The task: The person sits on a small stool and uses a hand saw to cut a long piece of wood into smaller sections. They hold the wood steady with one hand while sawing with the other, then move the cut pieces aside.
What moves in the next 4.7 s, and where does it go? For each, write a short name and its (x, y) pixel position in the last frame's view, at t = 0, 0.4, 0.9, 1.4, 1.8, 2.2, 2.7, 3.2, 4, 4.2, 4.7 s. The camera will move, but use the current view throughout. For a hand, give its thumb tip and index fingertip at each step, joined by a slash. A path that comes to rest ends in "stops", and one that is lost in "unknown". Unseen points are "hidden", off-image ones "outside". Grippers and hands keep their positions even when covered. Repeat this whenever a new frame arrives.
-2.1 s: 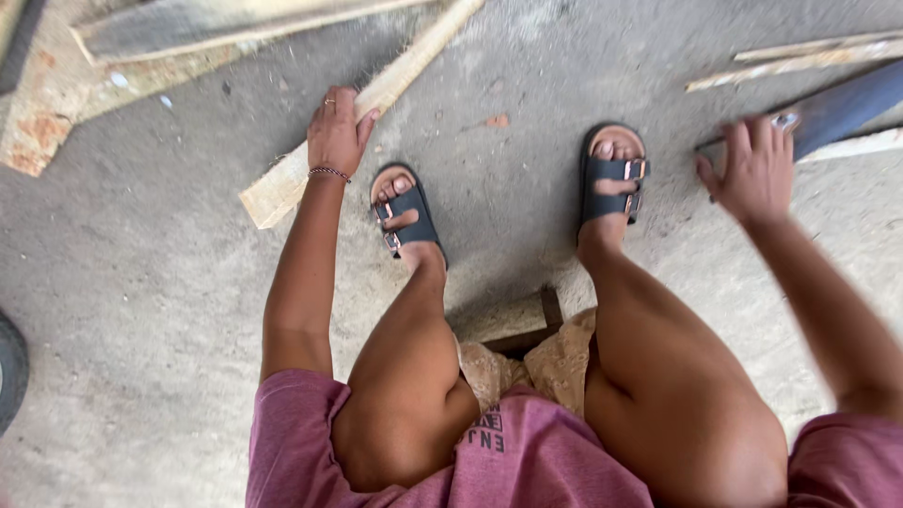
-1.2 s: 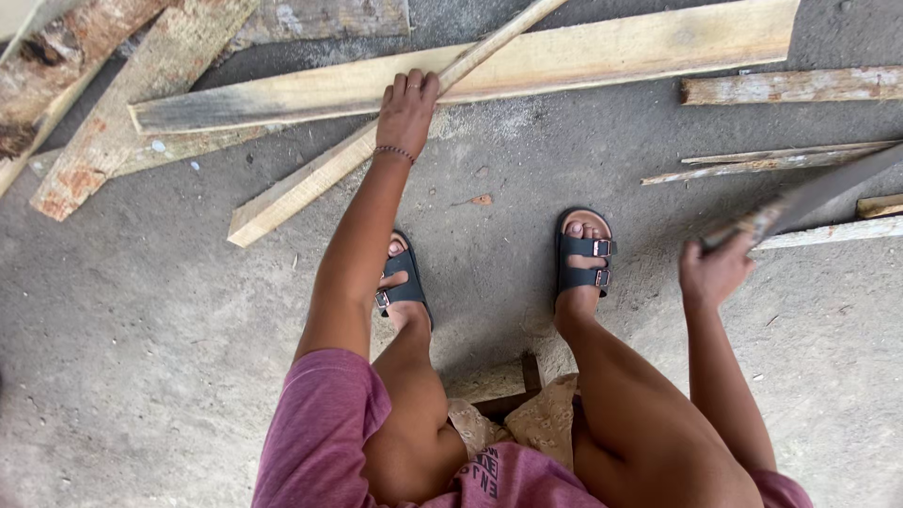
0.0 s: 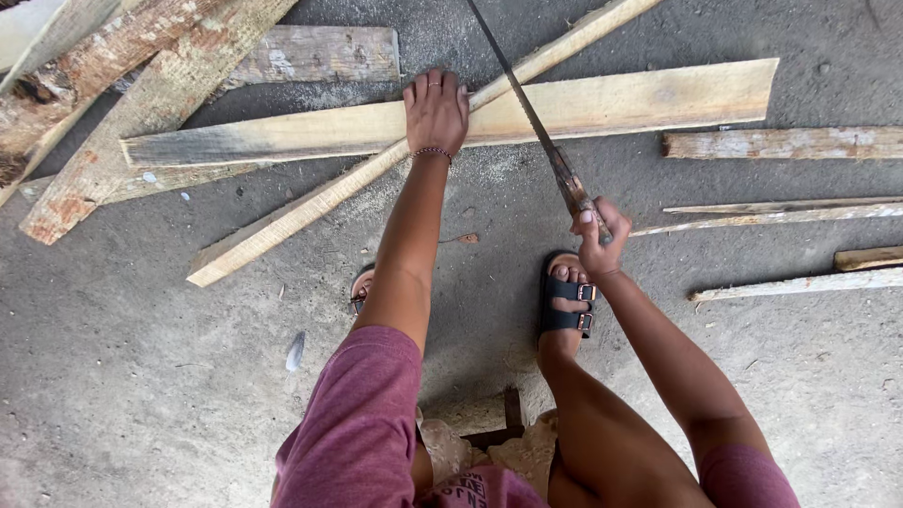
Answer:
hand saw: (540, 130) (535, 137) (531, 130) (533, 131) (546, 176) (534, 143) (529, 129) (515, 105) (544, 176) (505, 86) (517, 100)
right hand: (587, 211)/(584, 227) (580, 223)/(576, 238) (575, 211)/(571, 224) (580, 223)/(573, 238) (595, 265)/(588, 274) (572, 238)/(572, 250) (576, 213)/(576, 213) (564, 200)/(565, 205) (585, 257)/(578, 258) (552, 181)/(553, 193) (568, 196)/(569, 206)

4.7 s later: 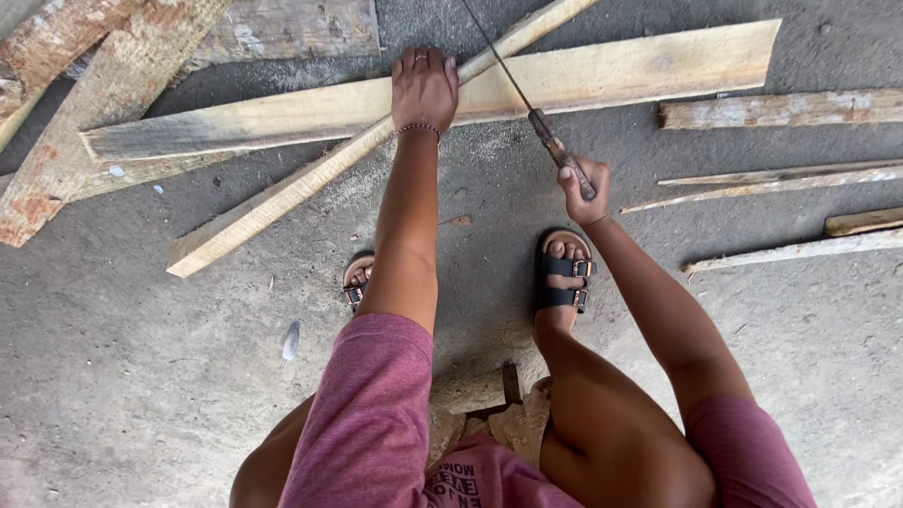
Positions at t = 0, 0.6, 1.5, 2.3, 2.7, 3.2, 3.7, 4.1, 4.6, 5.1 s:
hand saw: (508, 73) (512, 98) (515, 95) (544, 162) (538, 143) (634, 105) (637, 80) (655, 84) (641, 100) (624, 102)
pale wooden stick with a thick end: (334, 162) (334, 167) (333, 168) (336, 167) (332, 167) (327, 164) (358, 152) (315, 89) outside outside
pale wooden stick section: hidden hidden hidden hidden hidden (518, 44) (518, 44) (518, 44) (518, 44) outside
left hand: (448, 62)/(433, 59) (448, 63)/(436, 64) (446, 61)/(435, 64) (449, 60)/(437, 61) (448, 55)/(436, 58) (430, 132)/(416, 87) (335, 188)/(308, 168) (250, 165)/(216, 152) (333, 58)/(311, 15) (508, 24)/(509, 6)
right hand: (563, 173)/(564, 182) (570, 193)/(573, 190) (568, 190)/(571, 203) (592, 258)/(590, 267) (583, 239)/(584, 249) (617, 213)/(630, 224) (612, 234)/(621, 212) (609, 237)/(616, 217) (601, 228)/(625, 211) (608, 236)/(617, 221)

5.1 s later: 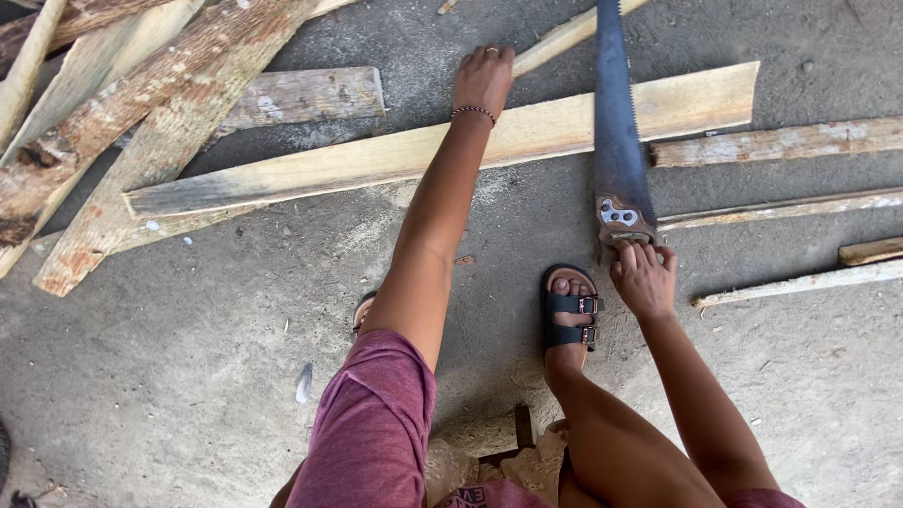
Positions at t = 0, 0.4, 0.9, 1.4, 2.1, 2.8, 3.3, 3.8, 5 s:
hand saw: (618, 134) (672, 145) (700, 155) (680, 165) (677, 144) (702, 143) stops
pale wooden stick section: (571, 32) (598, 18) (481, 134) (101, 290) (21, 83) stops
long bark-covered slat with white patches: (780, 143) (780, 143) (780, 143) (780, 143) (780, 143) (792, 131) (778, 136) (809, 186) (694, 209)
left hand: (504, 72)/(504, 57) (510, 65)/(503, 48) (354, 279)/(344, 268) (286, 403)/(292, 397) (460, 220)/(436, 168) (470, 265)/(472, 248) (464, 266)/(467, 253) (469, 260)/(471, 244) (271, 297)/(288, 290)
right hand: (616, 261)/(623, 246) (638, 263)/(650, 264) (610, 249)/(624, 231) (597, 249)/(618, 230) (601, 246)/(613, 223) (709, 137)/(729, 155) (718, 143)/(743, 162) (747, 196)/(743, 206) (785, 196)/(770, 199)

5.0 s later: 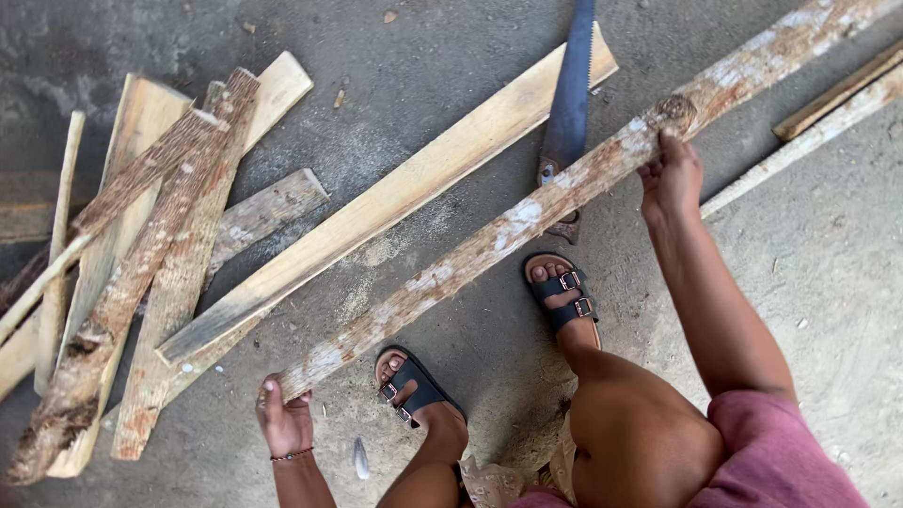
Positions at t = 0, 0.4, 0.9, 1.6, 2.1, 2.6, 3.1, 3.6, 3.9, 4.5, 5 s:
hand saw: (569, 113) (569, 113) (569, 113) (569, 113) (598, 98) (602, 101) (514, 134) (449, 162) (451, 164) (452, 162) (463, 168)
long bark-covered slat with white patches: (600, 169) (484, 170) (388, 215) (380, 278) (394, 274) (393, 268) (387, 260) (398, 257) (395, 258) stops
left hand: (266, 383)/(282, 372) (249, 446)/(272, 430) outside/(279, 505) outside (410, 294)/(373, 270) (402, 295)/(384, 266) (401, 285)/(371, 263) (425, 194)/(406, 183) (421, 190)/(411, 192) (408, 191)/(397, 184) (406, 189)/(396, 180)
right hand: (671, 124)/(663, 131) (497, 164)/(502, 156) (386, 235)/(405, 224) (562, 253)/(560, 223) (591, 228)/(598, 209) (603, 199)/(618, 193) (566, 208)/(582, 202) (531, 206)/(546, 208) (541, 204)/(552, 213) (546, 186)/(565, 205) (553, 200)/(562, 215)

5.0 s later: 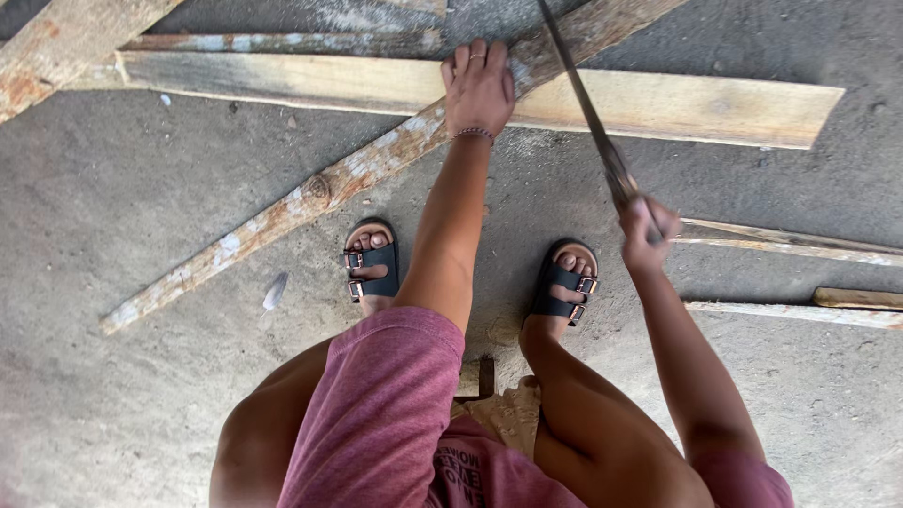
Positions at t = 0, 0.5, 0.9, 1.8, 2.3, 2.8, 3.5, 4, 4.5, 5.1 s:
hand saw: (587, 106) (593, 116) (594, 128) (572, 64) (559, 70) (585, 104) (563, 57) (562, 74) (591, 114) (588, 111)
right hand: (636, 203)/(624, 218) (639, 218)/(633, 234) (646, 235)/(636, 241) (617, 147)/(624, 148) (602, 152)/(601, 177) (630, 203)/(625, 221) (599, 143)/(603, 167) (597, 173)/(602, 196) (628, 220)/(630, 241) (629, 211)/(627, 231)

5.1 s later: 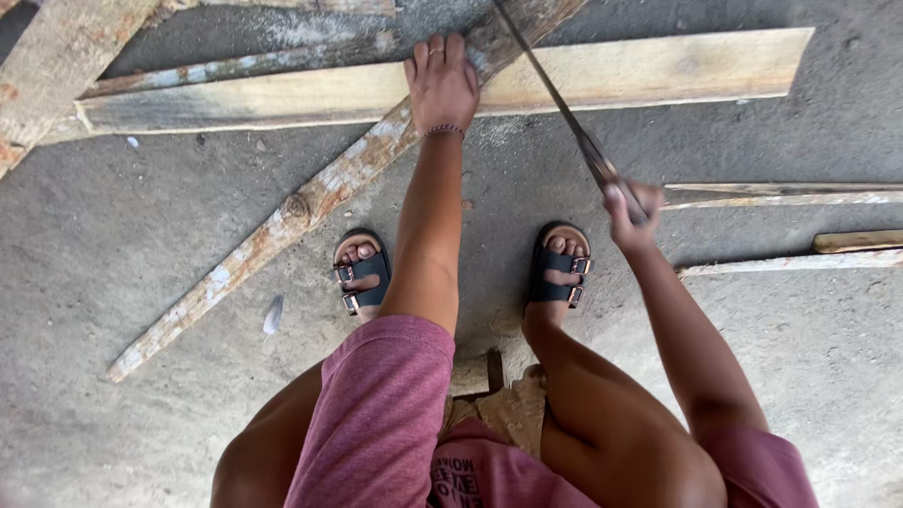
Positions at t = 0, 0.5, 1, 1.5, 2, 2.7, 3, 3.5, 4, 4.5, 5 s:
hand saw: (557, 99) (575, 129) (589, 156) (587, 139) (564, 113) (587, 140) (562, 98) (545, 63) (535, 70) (567, 107) (581, 127)
right hand: (612, 193)/(613, 214) (636, 220)/(635, 244) (650, 251)/(653, 270) (644, 235)/(643, 249) (639, 217)/(642, 236) (660, 230)/(654, 255) (631, 188)/(631, 211) (603, 140)/(604, 167) (600, 156)/(602, 182) (623, 188)/(625, 212) (638, 212)/(639, 221)

